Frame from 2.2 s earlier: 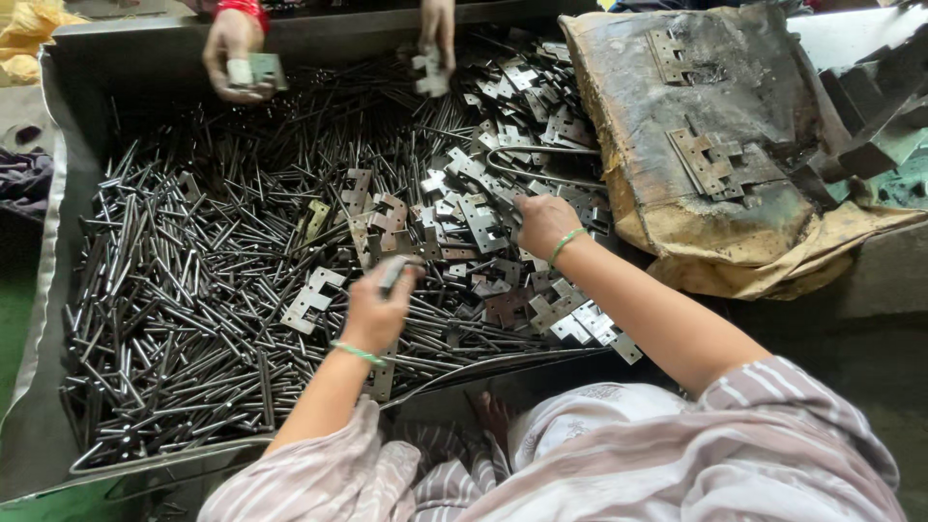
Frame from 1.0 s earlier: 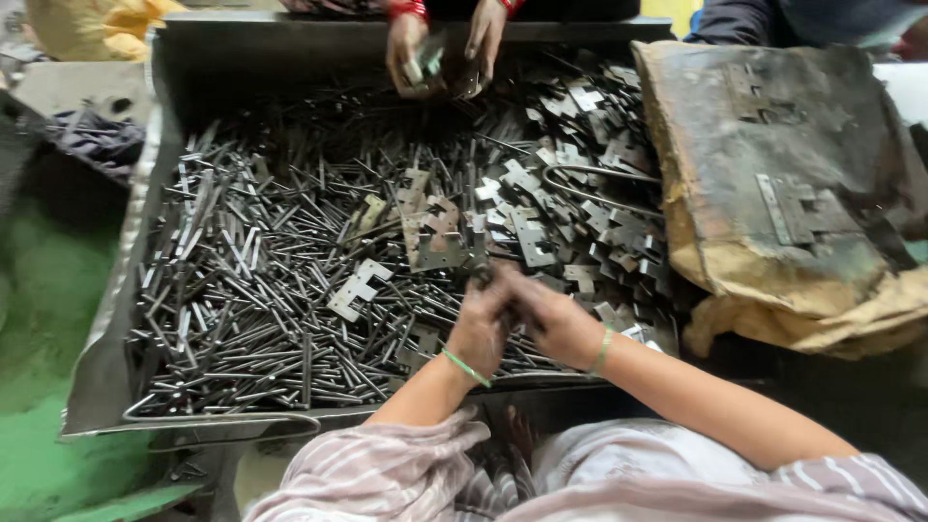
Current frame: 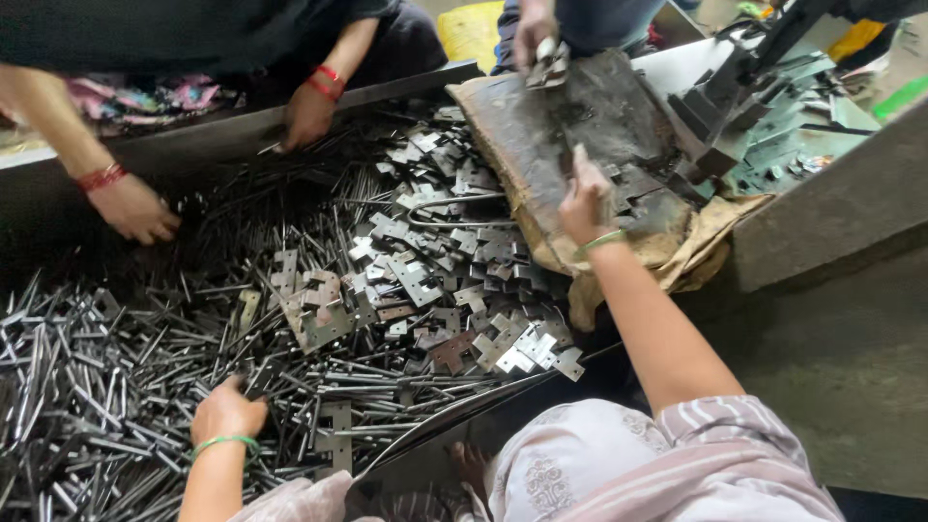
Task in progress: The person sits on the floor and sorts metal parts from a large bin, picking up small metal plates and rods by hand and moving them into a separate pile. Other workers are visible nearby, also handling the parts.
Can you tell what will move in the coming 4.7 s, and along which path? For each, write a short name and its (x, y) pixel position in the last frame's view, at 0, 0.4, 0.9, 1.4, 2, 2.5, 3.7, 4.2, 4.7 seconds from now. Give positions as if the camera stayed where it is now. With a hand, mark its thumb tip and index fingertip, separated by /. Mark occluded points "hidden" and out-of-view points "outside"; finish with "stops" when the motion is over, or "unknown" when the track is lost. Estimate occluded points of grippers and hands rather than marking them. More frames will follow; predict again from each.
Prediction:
steel hinge leaf: (504, 243) (569, 186) (569, 186) hidden hidden hidden hidden hidden hidden
steel hinge leaf: (533, 248) (605, 184) (605, 184) hidden hidden hidden hidden hidden hidden
shiny silver hinge leaf: (261, 380) (268, 370) (213, 398) hidden hidden hidden hidden hidden hidden
grey hinge leaf: (335, 432) (335, 432) (335, 432) (373, 437) (309, 431) (428, 302) (587, 189) stops
grey hinge leaf: hidden hidden hidden hidden hidden hidden (248, 413) (284, 396) (226, 394)
left hand: (267, 397)/(242, 381) (280, 388)/(278, 363) (252, 413)/(238, 368) (355, 439)/(360, 429) (309, 410)/(313, 385) (354, 437)/(327, 390) (197, 410)/(211, 405) (303, 401)/(267, 395) (253, 375)/(255, 371)
right hand: (565, 190)/(570, 151) (483, 282)/(464, 265) (442, 355)/(421, 326) (431, 310)/(428, 298) (380, 369)/(358, 315) (438, 305)/(422, 275) (462, 303)/(459, 287) (421, 294)/(415, 275) (439, 295)/(427, 280)

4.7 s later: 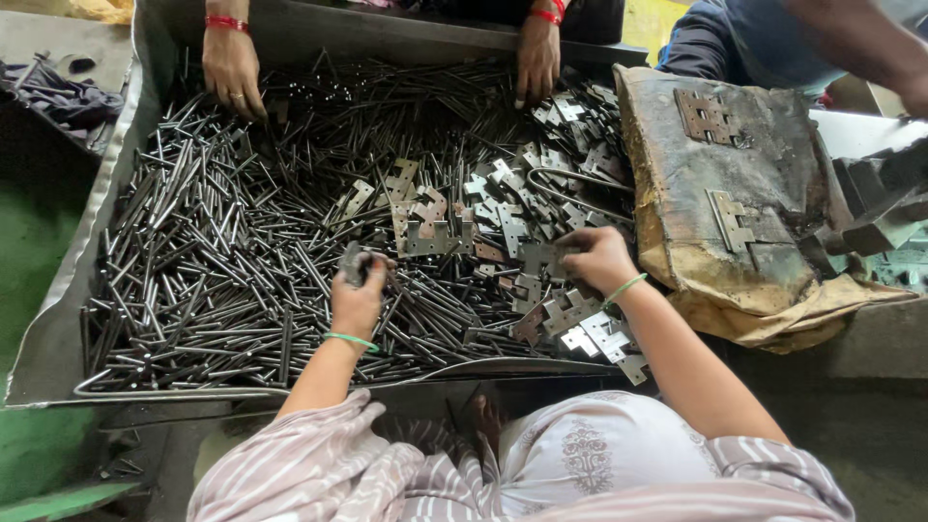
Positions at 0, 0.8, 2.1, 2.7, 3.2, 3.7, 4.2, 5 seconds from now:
grey hinge leaf: (355, 264) (630, 195) (747, 211) (747, 211) hidden hidden hidden hidden
dull steel hinge leaf: (428, 239) (435, 243) (309, 253) hidden hidden hidden hidden hidden
grey hinge leaf: hidden hidden hidden hidden (364, 304) (474, 305) (618, 223) (738, 216)
copper-tinted hinge leaf: (429, 204) (429, 204) (429, 204) (429, 204) (429, 204) (429, 204) (422, 209) (434, 294)
left hand: (382, 258)/(382, 256) (463, 249)/(427, 219) (318, 231)/(324, 218) (380, 331)/(395, 279) (382, 288)/(389, 273) (455, 267)/(496, 273) (419, 246)/(433, 231) (424, 270)/(421, 255)
right hand: (561, 260)/(553, 243) (641, 223)/(643, 201) (593, 262)/(590, 243) (555, 291)/(560, 259) (572, 273)/(563, 263) (492, 326)/(463, 291) (633, 226)/(638, 196) (600, 293)/(583, 272)

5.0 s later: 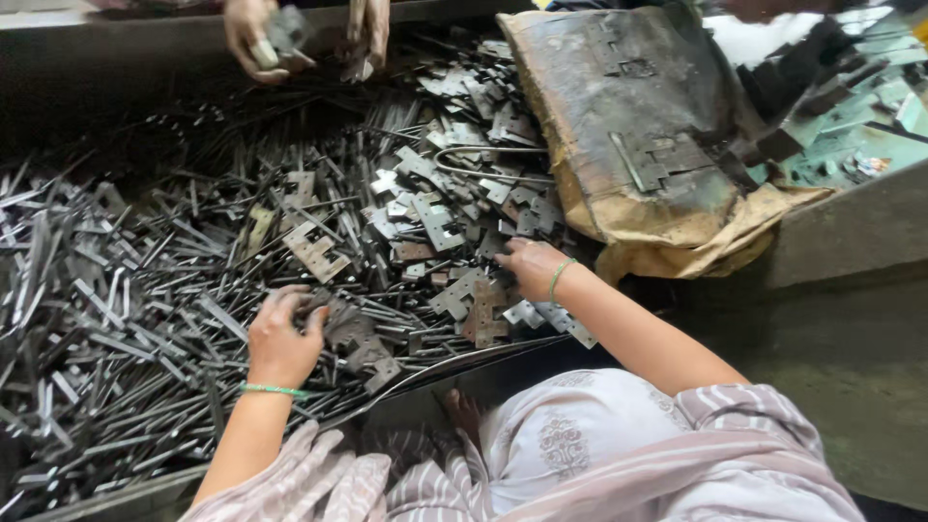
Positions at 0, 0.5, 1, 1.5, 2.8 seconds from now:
copper-tinted hinge leaf: (345, 326) (219, 306) (327, 366) (263, 356) hidden
left hand: (321, 308)/(313, 293) (216, 341)/(197, 326) (309, 366)/(321, 350) (294, 334)/(293, 319) (381, 385)/(365, 302)
right hand: (523, 272)/(502, 255) (523, 274)/(496, 248) (516, 276)/(505, 264) (507, 284)/(503, 251) (538, 235)/(528, 216)

